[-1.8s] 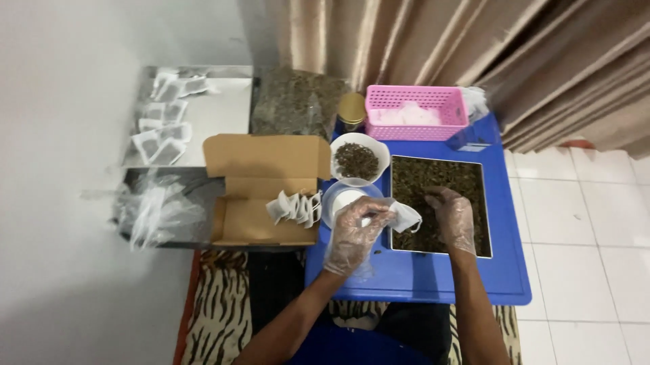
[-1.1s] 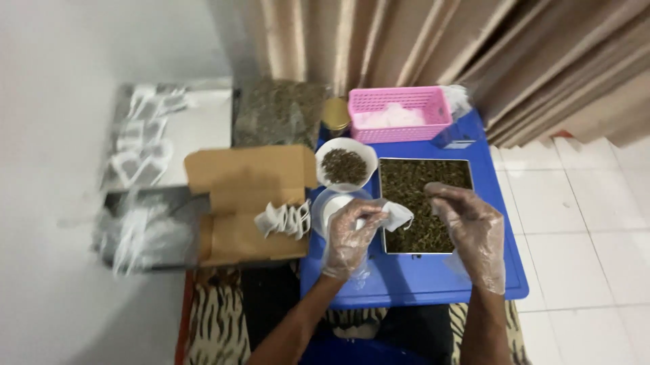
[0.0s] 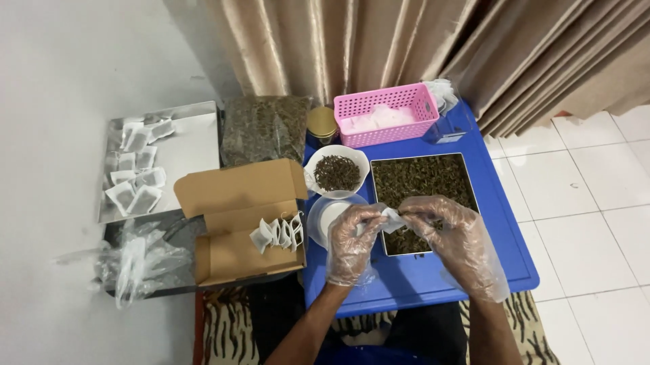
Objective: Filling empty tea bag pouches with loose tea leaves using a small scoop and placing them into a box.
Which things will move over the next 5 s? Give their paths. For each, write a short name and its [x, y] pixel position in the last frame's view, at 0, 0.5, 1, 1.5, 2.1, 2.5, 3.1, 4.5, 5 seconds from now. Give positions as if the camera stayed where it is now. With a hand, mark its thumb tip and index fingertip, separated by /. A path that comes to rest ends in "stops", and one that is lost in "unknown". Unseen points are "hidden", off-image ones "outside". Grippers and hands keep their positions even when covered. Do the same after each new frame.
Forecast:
white drawstring tea bag pouch: [392, 219] [396, 219] [395, 217] [397, 217] [409, 218] [406, 217] [404, 224] [390, 213] [382, 205]
left hand: [391, 217]/[385, 214] [395, 216]/[388, 214] [392, 214]/[387, 211] [401, 215]/[396, 211] [413, 229]/[401, 191] [414, 230]/[410, 203] [398, 212]/[397, 212] [393, 222]/[384, 210] [384, 214]/[381, 201]
right hand: [395, 218]/[396, 209] [402, 216]/[402, 209] [401, 220]/[406, 212] [399, 222]/[405, 217] [419, 228]/[423, 221] [415, 221]/[408, 215] [405, 226]/[415, 222] [410, 204]/[403, 194] [408, 201]/[409, 187]

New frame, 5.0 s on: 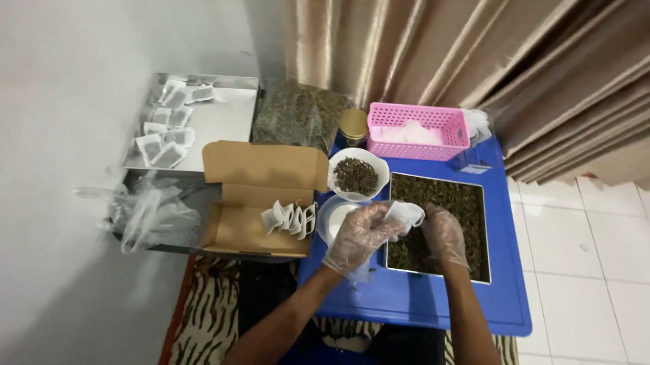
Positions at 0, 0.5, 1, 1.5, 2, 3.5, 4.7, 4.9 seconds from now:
white drawstring tea bag pouch: [404, 215] [408, 215] [410, 215] [408, 213] [408, 218] [415, 229] [418, 218] [413, 217]
left hand: [405, 224]/[403, 211] [409, 222]/[406, 210] [413, 226]/[407, 212] [409, 224]/[409, 209] [407, 224]/[408, 209] [410, 220]/[412, 217] [415, 229]/[420, 206] [419, 231]/[418, 209]
right hand: [421, 220]/[425, 208] [440, 201]/[440, 199] [429, 209]/[431, 207] [414, 221]/[429, 214] [410, 227]/[418, 217] [430, 234]/[422, 221] [421, 227]/[425, 216] [422, 224]/[424, 215]

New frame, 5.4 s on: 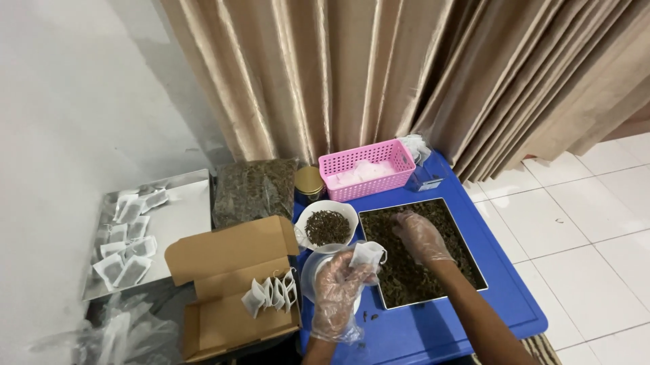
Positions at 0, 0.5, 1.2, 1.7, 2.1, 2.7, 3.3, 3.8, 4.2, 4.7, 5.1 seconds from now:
right hand: [394, 230]/[392, 220] [393, 233]/[393, 226] [384, 243]/[381, 236] [362, 254]/[366, 247] [365, 264]/[365, 251] [372, 262]/[367, 254] [369, 250]/[375, 245] [388, 226]/[386, 218] [385, 247]/[388, 245] [389, 233]/[384, 230] [377, 244]/[374, 239]

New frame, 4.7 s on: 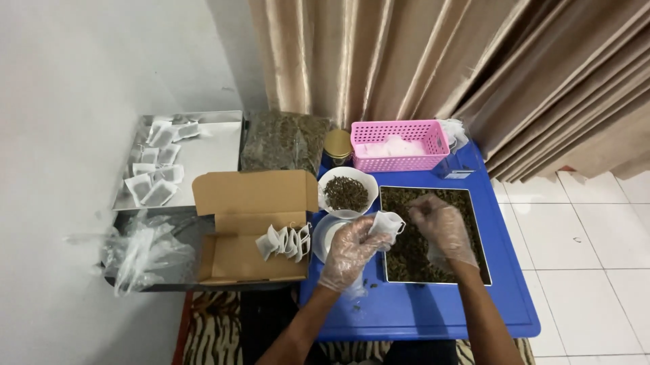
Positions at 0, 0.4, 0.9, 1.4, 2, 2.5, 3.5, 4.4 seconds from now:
left hand: [389, 236]/[388, 215] [395, 238]/[393, 215] [397, 238]/[394, 217] [388, 230]/[384, 216] [390, 232]/[387, 215] [390, 234]/[385, 220] [393, 238]/[394, 220] [396, 224]/[392, 215]
right hand: [413, 211]/[409, 207] [410, 216]/[407, 211] [404, 218]/[406, 215] [401, 231]/[397, 224] [393, 219]/[394, 208] [399, 221]/[405, 216] [401, 211]/[400, 206] [394, 220]/[402, 220]

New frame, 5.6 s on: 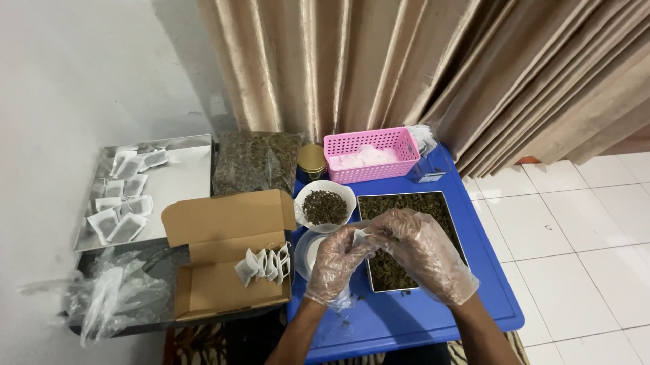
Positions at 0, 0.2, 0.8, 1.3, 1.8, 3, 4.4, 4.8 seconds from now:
white drawstring tea bag pouch: [363, 238] [362, 238] [352, 235] [353, 235] [352, 236] [359, 238] [358, 236] [361, 223]
left hand: [378, 241]/[373, 227] [376, 241]/[373, 229] [364, 243]/[357, 232] [364, 241]/[355, 231] [362, 241]/[354, 232] [372, 241]/[368, 227] [368, 241]/[370, 217] [359, 230]/[359, 217]
right hand: [371, 236]/[368, 226] [362, 235]/[360, 219] [376, 225]/[378, 210] [380, 226]/[381, 220] [386, 219]/[383, 210] [374, 226]/[362, 222] [364, 238]/[359, 222] [367, 231]/[363, 212]

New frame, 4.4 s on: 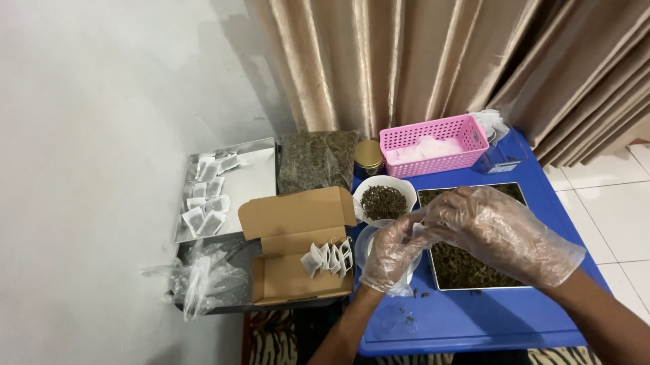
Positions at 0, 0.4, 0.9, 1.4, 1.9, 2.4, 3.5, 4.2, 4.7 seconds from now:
white drawstring tea bag pouch: [419, 231] [422, 219] [426, 217] [423, 225] [416, 220] [406, 226] [416, 213] [415, 213] [424, 215]
left hand: [430, 236]/[431, 212] [420, 225]/[420, 212] [418, 220]/[418, 216] [426, 215]/[421, 213] [433, 226]/[427, 212] [426, 231]/[422, 208] [427, 220]/[424, 208] [424, 222]/[420, 209] [422, 209]/[416, 200]
right hand: [426, 234]/[420, 217] [429, 227]/[424, 208] [434, 223]/[426, 213] [433, 230]/[443, 221] [422, 224]/[424, 215] [410, 227]/[409, 216] [430, 212]/[423, 203] [427, 216]/[428, 208] [423, 225]/[430, 193]

